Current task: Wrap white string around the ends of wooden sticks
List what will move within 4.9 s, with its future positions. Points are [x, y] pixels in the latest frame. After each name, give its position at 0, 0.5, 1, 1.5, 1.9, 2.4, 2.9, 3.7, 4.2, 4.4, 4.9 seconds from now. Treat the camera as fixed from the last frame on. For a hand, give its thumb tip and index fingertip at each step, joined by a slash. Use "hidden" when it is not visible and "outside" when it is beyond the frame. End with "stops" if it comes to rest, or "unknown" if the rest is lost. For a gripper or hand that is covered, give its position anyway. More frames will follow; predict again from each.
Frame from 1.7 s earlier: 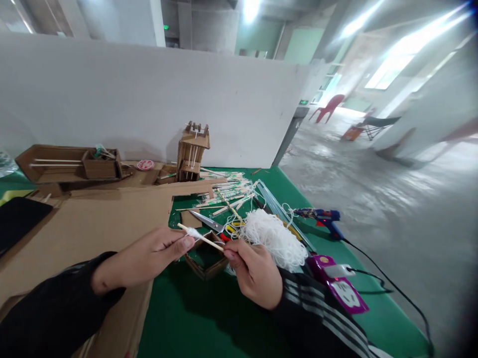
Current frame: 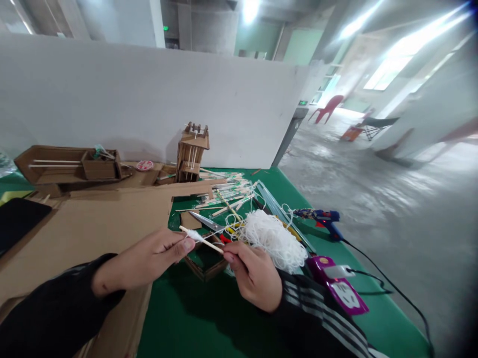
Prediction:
wooden stick with string-wrapped tip: [212, 246] [213, 248] [213, 248] [212, 248] [213, 248] [213, 246] [211, 248] [190, 286] stops
tangled bundle of white string: [273, 240] [273, 240] [273, 240] [273, 240] [273, 240] [273, 240] [273, 240] [251, 276] [247, 294] stops
left hand: [194, 239]/[173, 259] [195, 240]/[174, 260] [197, 241]/[180, 264] [200, 243]/[197, 256] [196, 241]/[206, 242] [197, 241]/[208, 240] [198, 239]/[207, 243] [180, 207]/[180, 232] [188, 216]/[188, 239] stops
right hand: [227, 255]/[221, 255] [222, 259]/[223, 255] [224, 256]/[227, 258] [224, 258]/[221, 262] [224, 256]/[226, 259] [226, 254]/[223, 256] [225, 256]/[217, 259] [248, 278]/[242, 257] [293, 222]/[287, 217] [286, 212]/[285, 206] [268, 167]/[270, 161]

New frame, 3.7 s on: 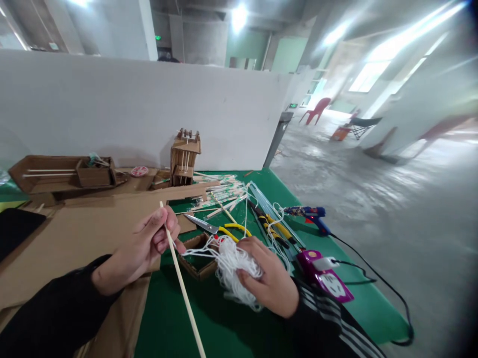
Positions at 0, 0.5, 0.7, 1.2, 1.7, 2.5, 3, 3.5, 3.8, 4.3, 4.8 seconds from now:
wooden stick with string-wrapped tip: [180, 278] [185, 280] [184, 278] [184, 279] [181, 281] [183, 295] [221, 264] [217, 276] [185, 263] [176, 263] [225, 283]
tangled bundle of white string: [239, 268] [235, 285] [235, 285] [235, 285] [235, 285] [248, 281] [258, 288] [252, 284] [246, 283] [226, 292] [226, 292]
left hand: [170, 207]/[171, 230] [177, 215]/[179, 237] [174, 215]/[179, 236] [175, 214]/[178, 235] [173, 214]/[176, 234] [198, 237]/[205, 266] [227, 269]/[225, 278] [230, 277]/[226, 274] [208, 246]/[216, 260] [193, 231]/[204, 241] [208, 264]/[212, 263]
right hand: [238, 271]/[232, 252] [282, 219]/[277, 214] [275, 210]/[275, 204] [256, 168]/[258, 162] [232, 193]/[233, 191] [264, 262]/[268, 265] [278, 264]/[284, 269] [272, 269]/[276, 274] [276, 274]/[267, 266] [150, 340]/[166, 323] [242, 302]/[247, 314]

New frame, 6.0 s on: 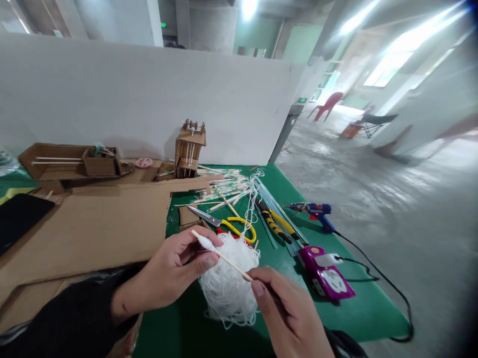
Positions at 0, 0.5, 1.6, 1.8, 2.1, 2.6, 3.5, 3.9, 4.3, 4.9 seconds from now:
wooden stick with string-wrapped tip: [232, 265] [241, 259] [245, 255] [241, 255] [234, 259] [231, 262] [226, 265] [226, 264] [229, 262] [231, 259]
tangled bundle of white string: [229, 279] [229, 279] [229, 279] [229, 279] [229, 279] [229, 279] [229, 279] [229, 279] [229, 279] [212, 285]
left hand: [215, 253]/[219, 247] [214, 251]/[218, 261] [208, 262]/[191, 284] [209, 255]/[222, 258] [209, 252]/[219, 258] [210, 255]/[220, 266] [212, 252]/[220, 262] [212, 252]/[220, 256] [217, 254]/[222, 254] [216, 255]/[220, 250]
right hand: [254, 281]/[247, 289] [257, 277]/[250, 282] [253, 273]/[253, 286] [251, 275]/[250, 286] [249, 276]/[240, 284] [251, 277]/[244, 288] [241, 277]/[240, 286] [238, 279]/[241, 285] [242, 274]/[242, 274] [247, 268]/[246, 274]

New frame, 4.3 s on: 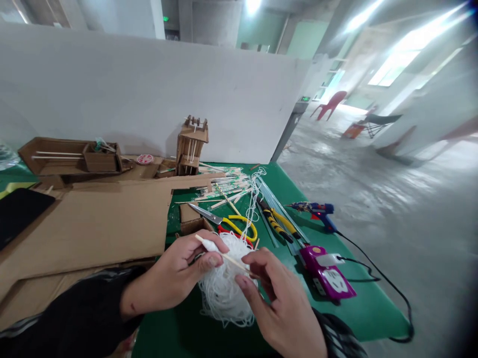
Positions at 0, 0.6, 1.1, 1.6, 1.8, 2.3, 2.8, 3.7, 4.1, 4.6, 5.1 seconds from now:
wooden stick with string-wrapped tip: [232, 261] [234, 258] [237, 253] [236, 254] [247, 251] [241, 251] [234, 256] [233, 256] [233, 248] [235, 231] [237, 224]
tangled bundle of white string: [227, 278] [214, 284] [210, 284] [204, 285] [204, 286] [205, 288] [205, 288] [209, 286] [207, 283] [211, 256] [210, 268]
left hand: [219, 252]/[225, 253] [218, 253]/[222, 248] [219, 251]/[221, 243] [218, 247]/[217, 253] [218, 245]/[220, 249] [213, 244]/[216, 254] [217, 245]/[221, 248] [221, 257]/[225, 246] [220, 247]/[220, 241] [209, 230]/[208, 226] [201, 222]/[202, 218]
right hand: [244, 273]/[244, 273] [250, 268]/[248, 273] [255, 264]/[253, 268] [249, 266]/[244, 261] [256, 262]/[255, 266] [253, 265]/[252, 268] [249, 269]/[242, 275] [251, 269]/[246, 272] [253, 274]/[248, 261] [216, 287]/[211, 264] [238, 268]/[236, 263]

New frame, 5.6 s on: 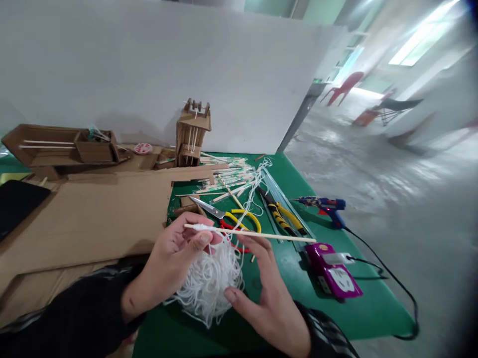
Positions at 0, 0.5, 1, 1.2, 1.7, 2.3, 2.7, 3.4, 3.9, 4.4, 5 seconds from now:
wooden stick with string-wrapped tip: [248, 234] [232, 274] [215, 320] [210, 320] [194, 331] [204, 324] [201, 323] [195, 315] [199, 319] [198, 326] [204, 337]
tangled bundle of white string: [208, 274] [210, 272] [209, 270] [209, 271] [205, 276] [201, 273] [201, 274] [204, 277] [201, 274] [203, 277] [217, 282]
left hand: [210, 230]/[209, 226] [199, 254]/[197, 255] [190, 286]/[197, 279] [200, 274]/[192, 280] [200, 280]/[192, 288] [203, 285]/[186, 292] [207, 278]/[188, 296] [205, 272]/[183, 287] [200, 273]/[201, 275] [193, 277]/[199, 289] [198, 281]/[203, 291]
right hand: [231, 281]/[238, 240] [229, 270]/[217, 253] [225, 268]/[219, 267] [227, 271]/[217, 264] [223, 280]/[204, 273] [217, 268]/[214, 269] [215, 267]/[216, 273] [217, 261]/[219, 269] [212, 280]/[211, 283] [214, 275]/[235, 287] [228, 280]/[219, 252]

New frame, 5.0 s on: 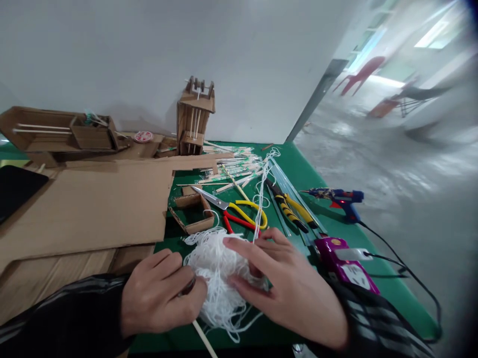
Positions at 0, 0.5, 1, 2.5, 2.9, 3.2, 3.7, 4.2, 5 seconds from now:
wooden stick with string-wrapped tip: [203, 337] [198, 335] [196, 336] [203, 328] [203, 329] [204, 337] [186, 333] [183, 329] [188, 324]
tangled bundle of white string: [220, 276] [215, 272] [213, 270] [208, 267] stops
left hand: [198, 275]/[204, 286] [189, 280]/[189, 285] [190, 282]/[192, 281] [185, 272]/[188, 279] [185, 273]/[188, 280] [188, 277]/[202, 277] [183, 281]/[189, 281] [194, 272]/[198, 266] [187, 263]/[185, 274]
right hand: [232, 275]/[222, 244] [224, 292]/[221, 267] [213, 284]/[210, 280] [210, 279]/[199, 262] [206, 278]/[201, 271] [204, 276]/[200, 271] [211, 273]/[209, 272] [211, 274]/[206, 271] [206, 284]/[204, 276]

